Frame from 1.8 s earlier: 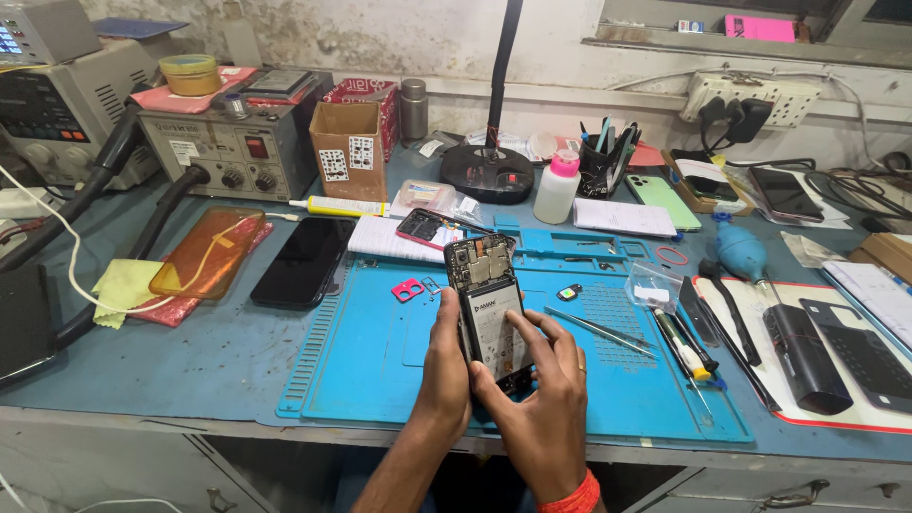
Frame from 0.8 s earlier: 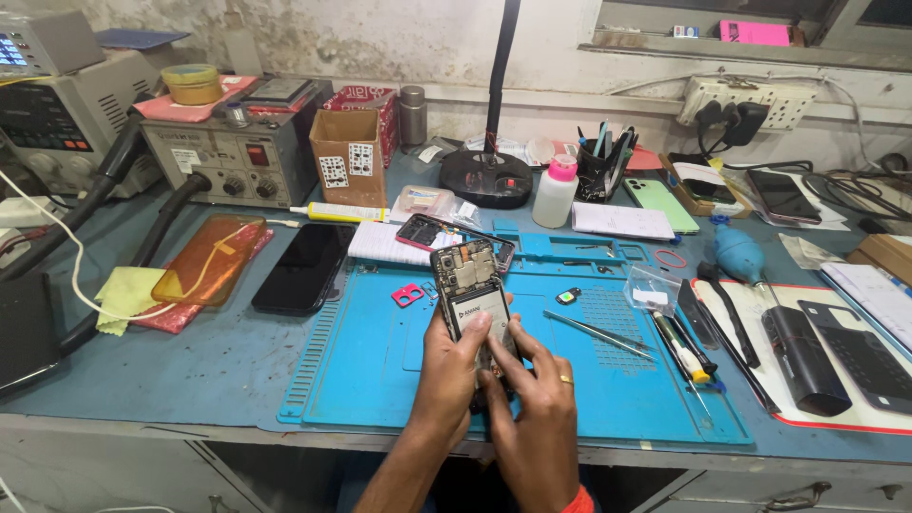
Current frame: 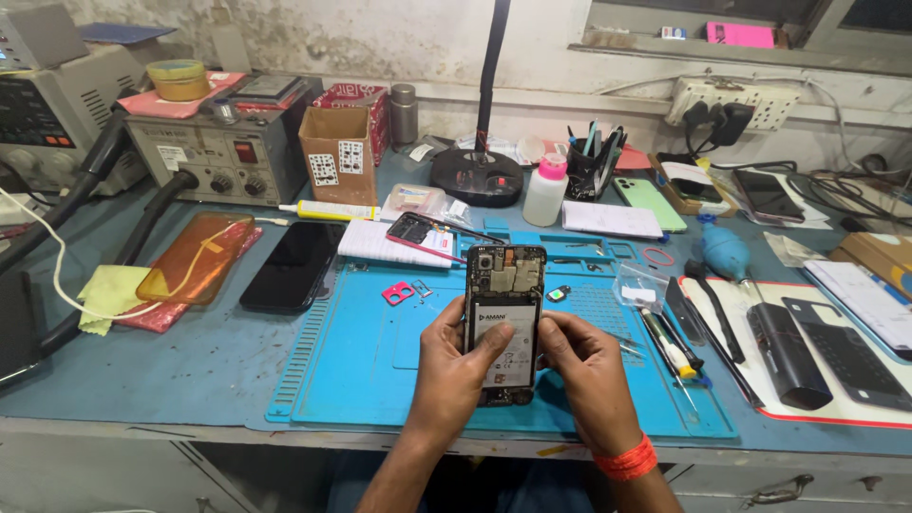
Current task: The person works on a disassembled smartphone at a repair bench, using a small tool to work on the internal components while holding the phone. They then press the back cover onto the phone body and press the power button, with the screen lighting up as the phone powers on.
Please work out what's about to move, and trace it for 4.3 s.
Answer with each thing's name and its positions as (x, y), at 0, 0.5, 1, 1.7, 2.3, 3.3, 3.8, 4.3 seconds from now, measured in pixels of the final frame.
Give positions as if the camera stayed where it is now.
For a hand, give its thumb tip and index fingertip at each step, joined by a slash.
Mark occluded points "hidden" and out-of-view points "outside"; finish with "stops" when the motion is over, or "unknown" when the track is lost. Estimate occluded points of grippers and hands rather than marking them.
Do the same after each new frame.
right hand: (544, 327)/(527, 321) (540, 306)/(536, 276) (541, 305)/(536, 278) (542, 305)/(539, 278) (546, 308)/(539, 281) (540, 308)/(548, 281) (533, 307)/(528, 288) (529, 304)/(527, 290)

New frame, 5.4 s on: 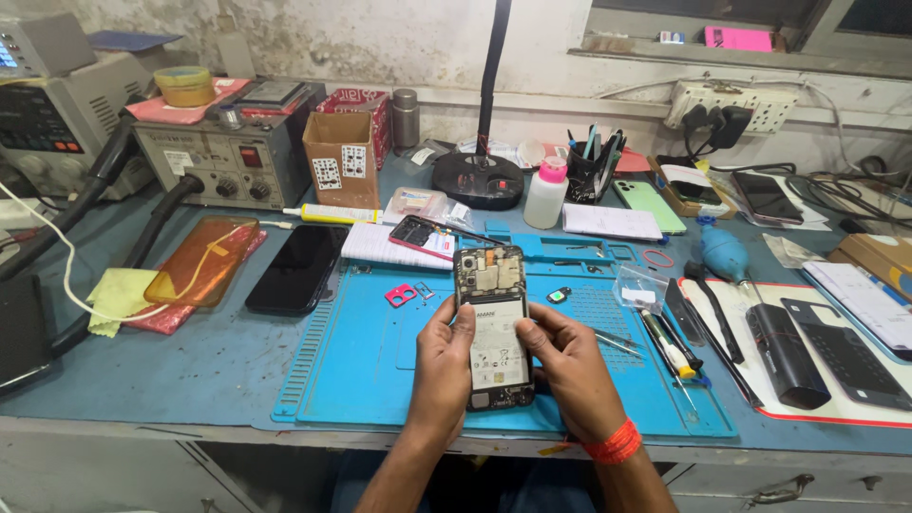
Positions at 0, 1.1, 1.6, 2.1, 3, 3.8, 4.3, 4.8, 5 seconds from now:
black smartphone with exposed internals: (493, 325) (496, 288) (495, 286) (501, 285) (481, 290) (494, 315) (492, 325) (498, 331) (503, 332)
left hand: (471, 304)/(493, 293) (481, 313)/(478, 278) (483, 312)/(478, 276) (468, 300)/(477, 271) (483, 309)/(476, 272) (491, 330)/(495, 285) (486, 327)/(496, 285) (508, 337)/(495, 276) (520, 346)/(492, 272)
right hand: (520, 324)/(505, 306) (537, 323)/(517, 302) (523, 330)/(514, 303) (521, 330)/(520, 292) (501, 341)/(509, 298) (521, 343)/(517, 308) (517, 343)/(510, 294) (529, 343)/(519, 293) (538, 343)/(527, 298)

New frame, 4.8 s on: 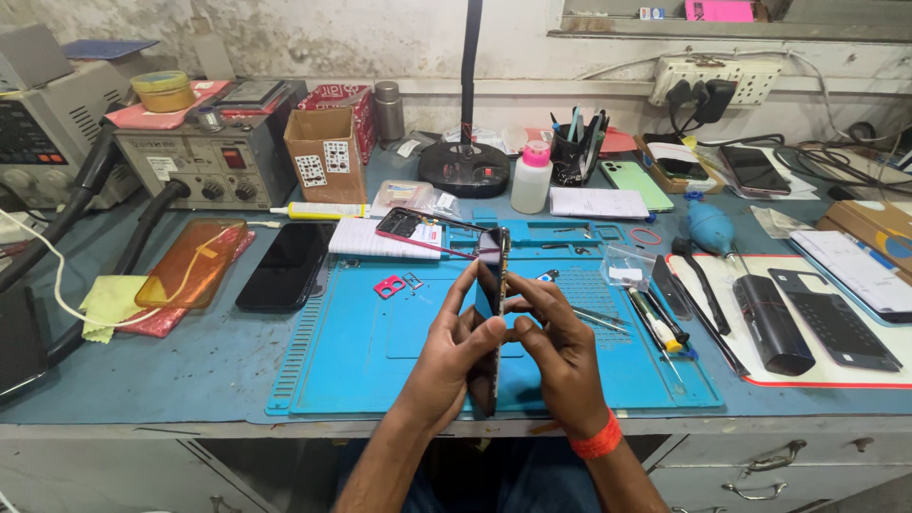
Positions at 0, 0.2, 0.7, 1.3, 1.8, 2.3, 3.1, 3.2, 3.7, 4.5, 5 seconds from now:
black smartphone with exposed internals: (489, 316) (494, 317) (504, 320) (510, 322) (514, 322) (518, 322) (522, 320) (522, 319) (522, 319) (519, 323) (513, 324)
left hand: (498, 322)/(485, 263) (509, 330)/(481, 260) (530, 343)/(486, 258) (542, 351)/(490, 257) stops
right hand: (519, 327)/(507, 279) (529, 327)/(516, 283) (549, 324)/(536, 294) (549, 325)/(552, 303) stops

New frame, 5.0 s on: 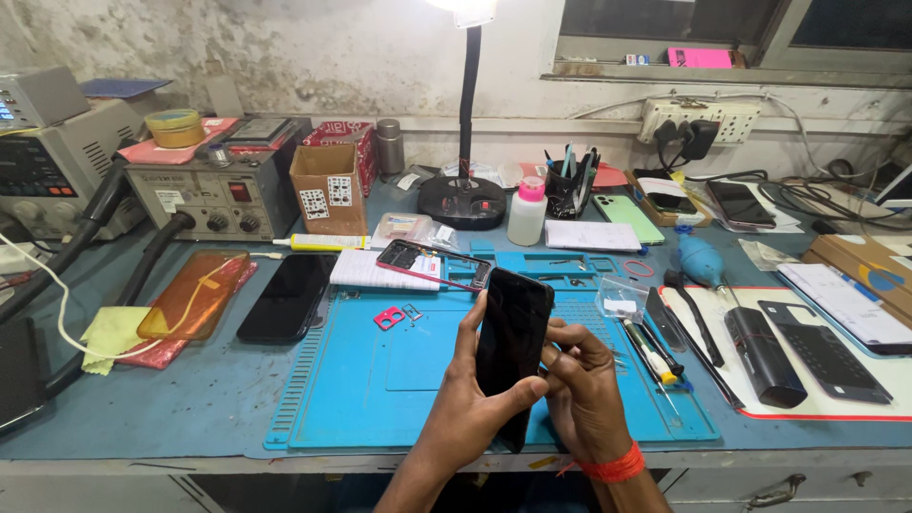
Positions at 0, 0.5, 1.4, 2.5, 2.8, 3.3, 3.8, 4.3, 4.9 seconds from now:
black smartphone with exposed internals: (512, 353) (483, 321) (471, 299) (457, 287) (466, 282) (471, 279) (467, 279) (463, 283) (472, 283)
left hand: (545, 383)/(489, 291) (512, 340)/(459, 264) (496, 312)/(451, 251) (468, 296)/(420, 241) (454, 287)/(434, 255) (448, 283)/(448, 266) (444, 283)/(446, 267) (441, 285)/(440, 270) (448, 286)/(451, 270)
right hand: (551, 354)/(551, 334) (524, 313)/(515, 294) (505, 286)/(498, 269) (479, 298)/(479, 270) (485, 295)/(484, 274) (486, 294)/(480, 284) (483, 295)/(477, 290) stops

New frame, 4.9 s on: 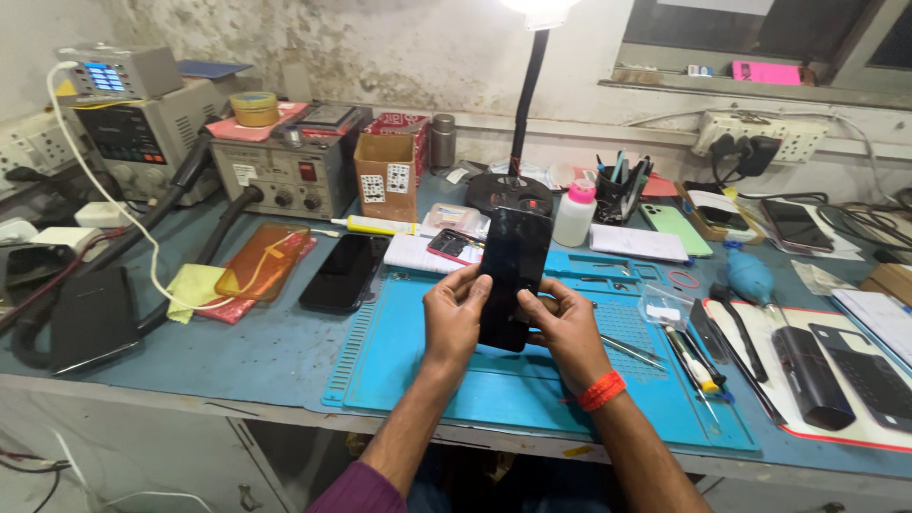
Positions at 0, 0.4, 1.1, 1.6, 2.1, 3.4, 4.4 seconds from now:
black smartphone with exposed internals: (512, 278) (513, 282) (428, 308) (406, 310) (399, 317) (513, 299) (525, 301)
translucent amber phone case: (264, 262) (264, 262) (275, 264) (354, 262) stops
white charging cable: (154, 271) (154, 271) (154, 271) (154, 271) (166, 270) (167, 269) (221, 240)
left hand: (488, 278)/(492, 264) (473, 270)/(472, 255) (307, 256)/(259, 227) (355, 246)/(348, 212) (327, 228)/(330, 219) (389, 375)/(392, 344) (415, 293)/(430, 299)
right hand: (523, 293)/(516, 288) (530, 294)/(523, 294) (447, 314)/(437, 313) (426, 316)/(420, 320) (417, 321)/(415, 325) (526, 312)/(519, 306) (537, 314)/(530, 312)

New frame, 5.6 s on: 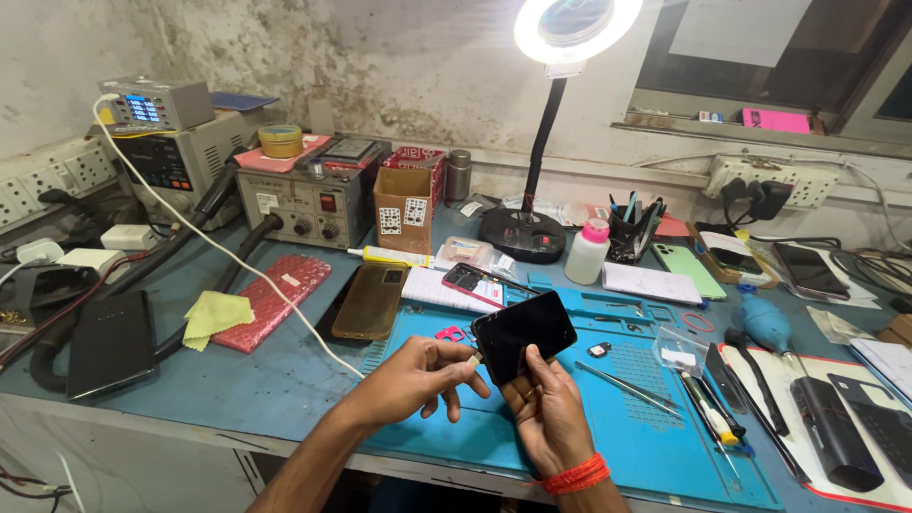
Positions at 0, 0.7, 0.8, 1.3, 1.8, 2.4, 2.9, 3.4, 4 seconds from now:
black smartphone with exposed internals: (523, 338) (524, 332) (524, 333) (518, 335) (521, 333) (520, 331) (504, 334) stops
left hand: (472, 366)/(486, 371) (460, 375)/(473, 374) (460, 376)/(473, 375) (453, 376)/(463, 351) (463, 369)/(468, 332) (462, 370)/(466, 330) (447, 373)/(452, 332) stops
right hand: (536, 350)/(522, 341) (524, 351)/(526, 330) (522, 351)/(526, 330) (518, 354)/(523, 333) (519, 355)/(530, 331) (518, 353)/(528, 329) (505, 355)/(510, 330) (501, 353)/(498, 332) (525, 351)/(501, 342)

